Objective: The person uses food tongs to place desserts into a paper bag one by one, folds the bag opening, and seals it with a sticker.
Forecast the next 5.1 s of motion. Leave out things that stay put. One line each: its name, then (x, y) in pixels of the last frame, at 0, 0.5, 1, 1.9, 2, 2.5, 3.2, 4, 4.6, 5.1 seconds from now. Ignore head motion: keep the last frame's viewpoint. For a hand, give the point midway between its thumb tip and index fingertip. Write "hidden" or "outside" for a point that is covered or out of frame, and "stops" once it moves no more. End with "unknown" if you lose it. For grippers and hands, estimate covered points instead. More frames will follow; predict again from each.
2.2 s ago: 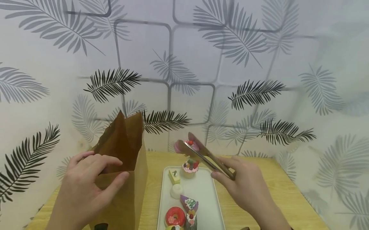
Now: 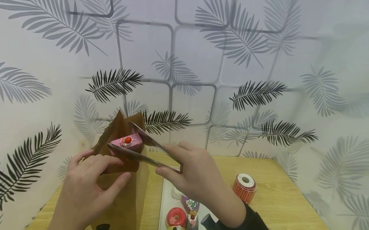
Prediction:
metal food tongs: (146, 149) (150, 148) (161, 144) (182, 147) (185, 149) (191, 151) (199, 157) (200, 167) (202, 169) (203, 172)
right hand: (161, 157) (166, 154) (174, 151) (191, 153) (193, 155) (197, 156) (204, 159) (205, 170) (207, 172) (208, 174)

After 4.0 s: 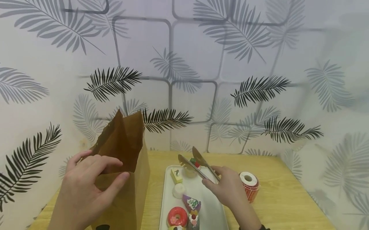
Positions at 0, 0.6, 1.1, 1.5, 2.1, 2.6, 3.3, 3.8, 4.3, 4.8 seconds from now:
metal food tongs: (201, 166) (203, 168) (204, 171) (203, 174) (203, 174) (202, 174) (203, 170) (203, 165) (202, 159) (199, 151)
fruit-topped cupcake: (191, 167) (191, 167) (191, 167) (193, 167) (193, 167) (192, 166) (193, 162) (191, 154) (189, 147) (181, 137)
right hand: (206, 169) (208, 171) (209, 173) (207, 177) (206, 176) (206, 176) (208, 173) (209, 168) (209, 162) (207, 158)

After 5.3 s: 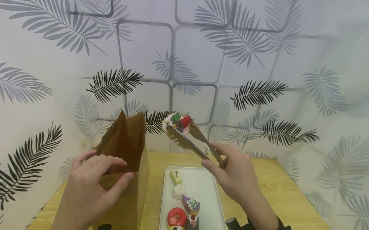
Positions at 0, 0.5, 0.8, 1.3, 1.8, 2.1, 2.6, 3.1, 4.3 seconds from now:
metal food tongs: (195, 144) (180, 140) (165, 140) (158, 144) (176, 141) (190, 145) (198, 152) (197, 157) (194, 164)
fruit-topped cupcake: (176, 126) (159, 121) (141, 123) (127, 168) hidden hidden hidden hidden hidden
left hand: (135, 166) (134, 166) (134, 166) (132, 166) (132, 166) (132, 171) (133, 174) (131, 171) (126, 169)
right hand: (204, 152) (192, 149) (178, 151) (170, 153) (185, 150) (196, 153) (204, 158) (203, 163) (200, 167)

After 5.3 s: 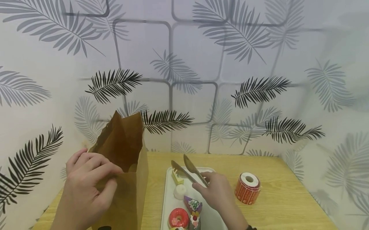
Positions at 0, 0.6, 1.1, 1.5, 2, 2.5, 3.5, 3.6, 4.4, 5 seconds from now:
metal food tongs: (191, 171) (189, 176) (188, 178) (186, 177) (188, 175) (190, 171) (194, 161) (194, 160) (186, 147) (173, 139)
yellow cake slice: (177, 177) (177, 177) (177, 177) (177, 177) (177, 176) (179, 170) (180, 157) (180, 155) (166, 141) (149, 132)
right hand: (196, 175) (194, 179) (193, 182) (191, 181) (193, 179) (196, 175) (202, 166) (202, 165) (196, 157) (187, 151)

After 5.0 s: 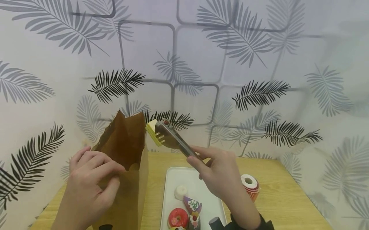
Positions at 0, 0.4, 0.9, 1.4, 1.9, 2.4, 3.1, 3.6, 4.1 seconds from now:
metal food tongs: (176, 139) (168, 137) (159, 139) (165, 141) (180, 150) (183, 160) (191, 163) (193, 167) (193, 173)
yellow cake slice: (155, 132) (145, 131) (134, 132) hidden hidden hidden hidden hidden hidden
right hand: (189, 152) (182, 150) (172, 152) (175, 153) (188, 157) (192, 166) (199, 170) (201, 173) (199, 175)

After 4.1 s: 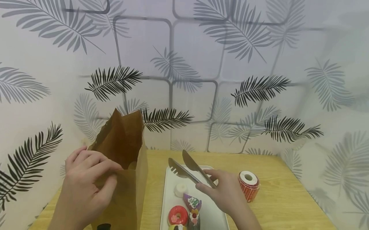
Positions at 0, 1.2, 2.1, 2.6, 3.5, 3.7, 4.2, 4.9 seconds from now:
metal food tongs: (191, 171) (190, 177) (189, 183) (187, 184) (191, 175) (192, 172) (196, 166) (195, 157)
round white dessert: (180, 190) (180, 190) (180, 190) (180, 189) (183, 177) (183, 174) (185, 167) (182, 159)
right hand: (198, 173) (197, 180) (195, 185) (194, 187) (197, 178) (198, 175) (203, 170) (202, 164)

